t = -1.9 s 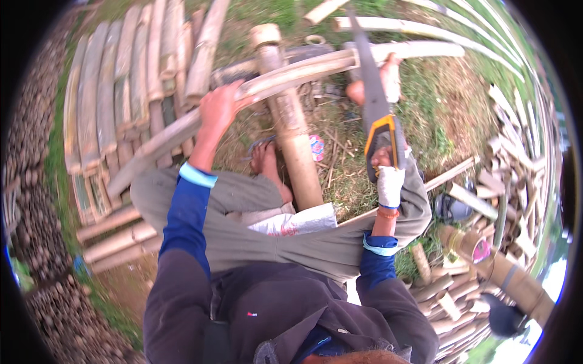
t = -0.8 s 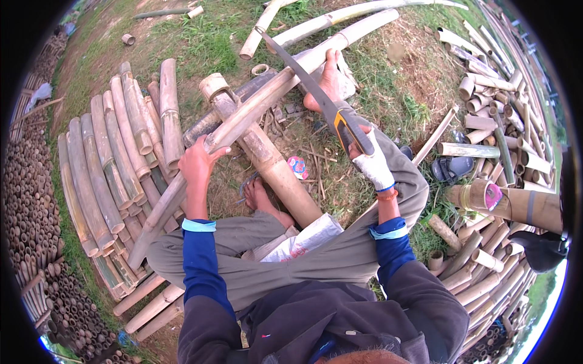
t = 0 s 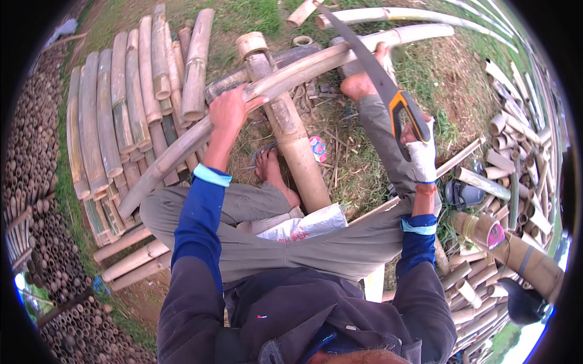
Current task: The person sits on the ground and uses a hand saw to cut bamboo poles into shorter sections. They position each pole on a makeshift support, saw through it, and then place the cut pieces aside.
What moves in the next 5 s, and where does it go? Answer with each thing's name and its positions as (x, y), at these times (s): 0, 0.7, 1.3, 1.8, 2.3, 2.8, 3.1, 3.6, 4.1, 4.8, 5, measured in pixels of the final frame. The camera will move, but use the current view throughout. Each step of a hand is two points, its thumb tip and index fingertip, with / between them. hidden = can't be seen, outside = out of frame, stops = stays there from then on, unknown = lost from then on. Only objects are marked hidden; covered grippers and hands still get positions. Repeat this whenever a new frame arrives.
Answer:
left hand: (269, 100)/(244, 86) (275, 107)/(257, 83) (280, 102)/(257, 86) (275, 101)/(255, 78) (270, 102)/(252, 78) (269, 105)/(244, 82) (270, 104)/(245, 81) (269, 103)/(249, 80) (271, 102)/(251, 81) (276, 102)/(253, 87) (277, 101)/(254, 86)
right hand: (404, 132)/(413, 112) (408, 137)/(417, 130) (408, 136)/(412, 133) (402, 133)/(413, 117) (402, 138)/(410, 120) (399, 137)/(407, 120) (404, 141)/(412, 119) (407, 126)/(414, 109) (401, 120)/(407, 103) (407, 200)/(413, 196) (400, 216)/(409, 210)

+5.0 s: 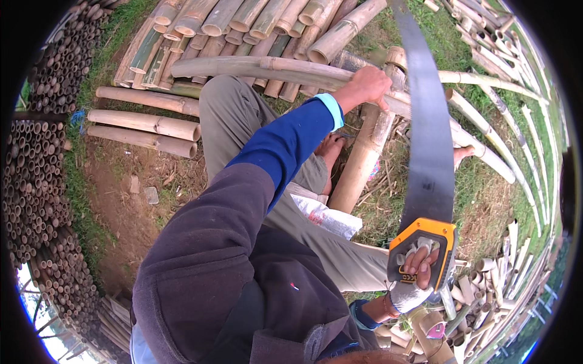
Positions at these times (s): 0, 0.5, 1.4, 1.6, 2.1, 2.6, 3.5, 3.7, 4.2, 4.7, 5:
left hand: (384, 113)/(378, 87) (386, 113)/(384, 84) (387, 111)/(387, 87) (385, 112)/(384, 89) (422, 168)/(422, 154) (397, 264)/(403, 259) (297, 89)/(302, 63) (339, 99)/(344, 73) (358, 106)/(363, 80) (346, 98)/(351, 80) (343, 98)/(347, 79)
right hand: (422, 262)/(427, 263) (430, 271)/(441, 275) (402, 264)/(438, 228) (371, 265)/(418, 225) (421, 282)/(460, 260) (439, 302)/(469, 292) (391, 234)/(421, 216) (377, 214)/(410, 199) (371, 166)/(396, 148) (359, 165)/(380, 146) (345, 212)/(366, 195)

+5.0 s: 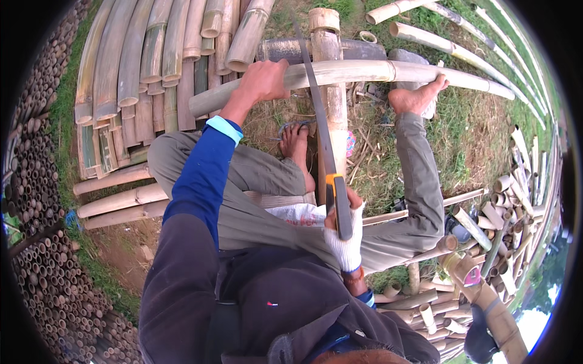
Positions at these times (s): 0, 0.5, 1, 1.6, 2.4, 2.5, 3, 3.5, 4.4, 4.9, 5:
left hand: (284, 89)/(280, 68) (285, 87)/(281, 65) (282, 88)/(280, 65) (284, 89)/(283, 62) (285, 89)/(283, 66) (283, 90)/(282, 66) (289, 86)/(288, 56) (291, 88)/(291, 62) (284, 89)/(280, 64) (286, 91)/(284, 63) (290, 89)/(289, 62)
right hand: (330, 210)/(343, 185) (332, 240)/(345, 215) (327, 220)/(335, 200) (331, 243)/(345, 216) (318, 115)/(329, 95) (322, 152)/(332, 133) (322, 133)/(334, 114) (323, 113)/(332, 95) (332, 203)/(344, 183) (335, 227)/(349, 209) (331, 168)/(341, 149)

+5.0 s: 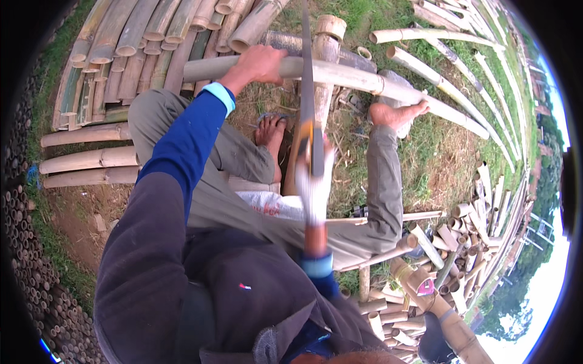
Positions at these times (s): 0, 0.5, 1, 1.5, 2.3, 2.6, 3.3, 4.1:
right hand: (297, 157)/(309, 140) (295, 189)/(306, 173) (300, 212)/(309, 198) (299, 219)/(310, 196) (287, 115)/(301, 100) (296, 200)/(307, 184) (285, 164)/(301, 145) (279, 139)/(295, 119)

